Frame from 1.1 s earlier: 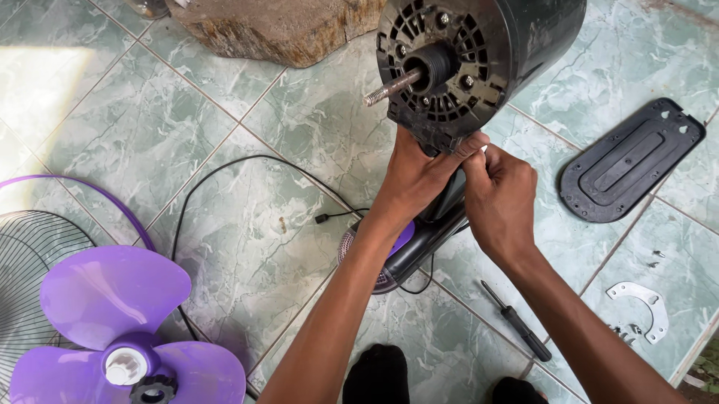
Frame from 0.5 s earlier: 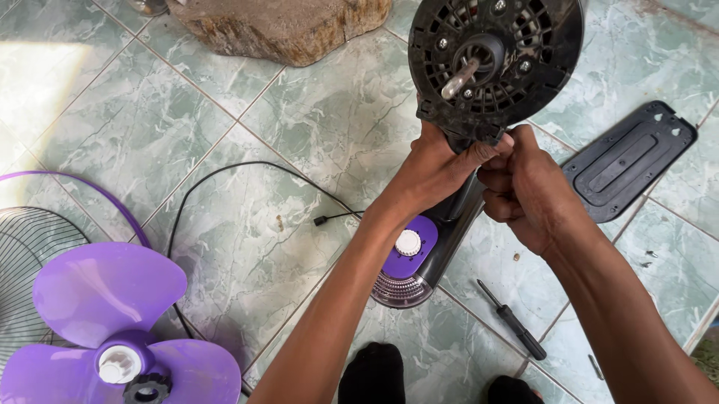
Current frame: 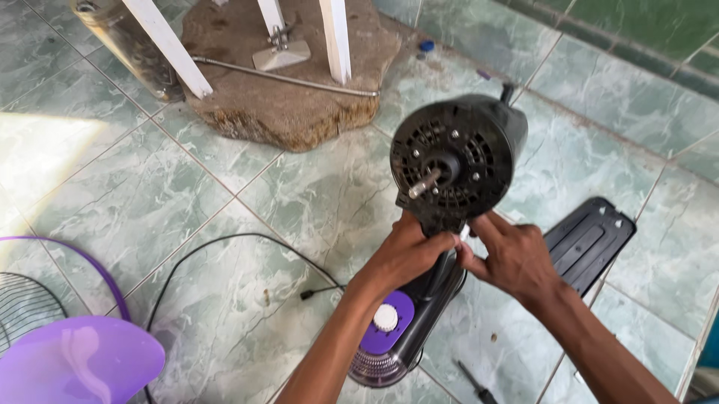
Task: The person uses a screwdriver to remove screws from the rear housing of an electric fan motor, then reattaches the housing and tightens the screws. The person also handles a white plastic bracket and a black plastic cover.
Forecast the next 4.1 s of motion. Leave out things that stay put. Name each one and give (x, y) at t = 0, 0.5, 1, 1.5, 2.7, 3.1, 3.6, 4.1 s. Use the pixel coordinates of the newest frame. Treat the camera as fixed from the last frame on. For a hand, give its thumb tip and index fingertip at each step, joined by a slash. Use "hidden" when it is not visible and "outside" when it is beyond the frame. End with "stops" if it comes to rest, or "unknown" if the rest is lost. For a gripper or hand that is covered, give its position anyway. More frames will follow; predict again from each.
black fan motor and stand: (444, 202) (488, 214) (494, 211) (468, 229) (460, 231) (443, 225) (446, 231) (462, 203)
left hand: (456, 236)/(451, 189) (471, 252)/(468, 196) (478, 252)/(456, 173) (460, 276)/(460, 252) (465, 281)/(460, 258) (458, 270)/(462, 249) (464, 273)/(461, 237) (461, 255)/(429, 194)
right hand: (459, 235)/(477, 222) (482, 246)/(495, 269) (491, 239)/(486, 264) (518, 270)/(528, 305) (687, 276)/(649, 285) (474, 272)/(486, 231) (457, 289)/(472, 253) (531, 288)/(534, 313)

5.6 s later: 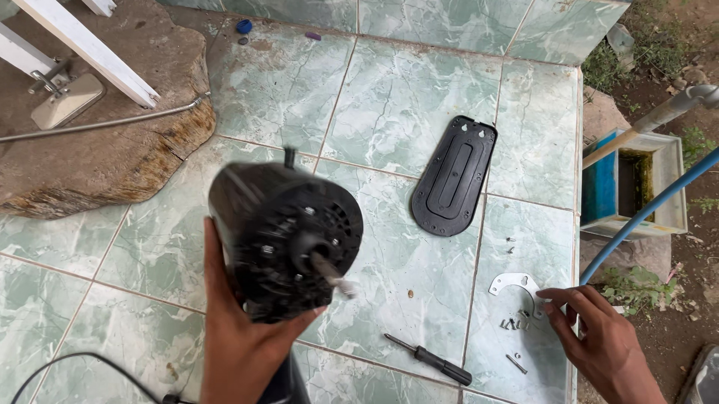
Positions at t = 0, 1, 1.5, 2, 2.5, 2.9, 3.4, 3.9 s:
black fan motor and stand: (286, 264) (285, 312) (325, 321) (323, 329) (317, 337) (313, 339) (310, 339) (304, 337)
white U-shaped bracket: (521, 283) (565, 251) (461, 298) (436, 267) (385, 303) (360, 343) (346, 350) (303, 369)
left hand: (317, 308)/(221, 230) (222, 293)/(245, 236) (278, 325)/(308, 276) (278, 335)/(317, 280) (275, 336)/(315, 283) (273, 336)/(310, 287) (272, 337)/(314, 284) (274, 353)/(304, 321)
right hand: (545, 310)/(544, 297) (564, 258)/(560, 246) (485, 294)/(484, 277) (458, 251)/(453, 244) (419, 285)/(406, 279) (390, 324)/(375, 316) (376, 335)/(341, 320) (343, 346)/(300, 330)

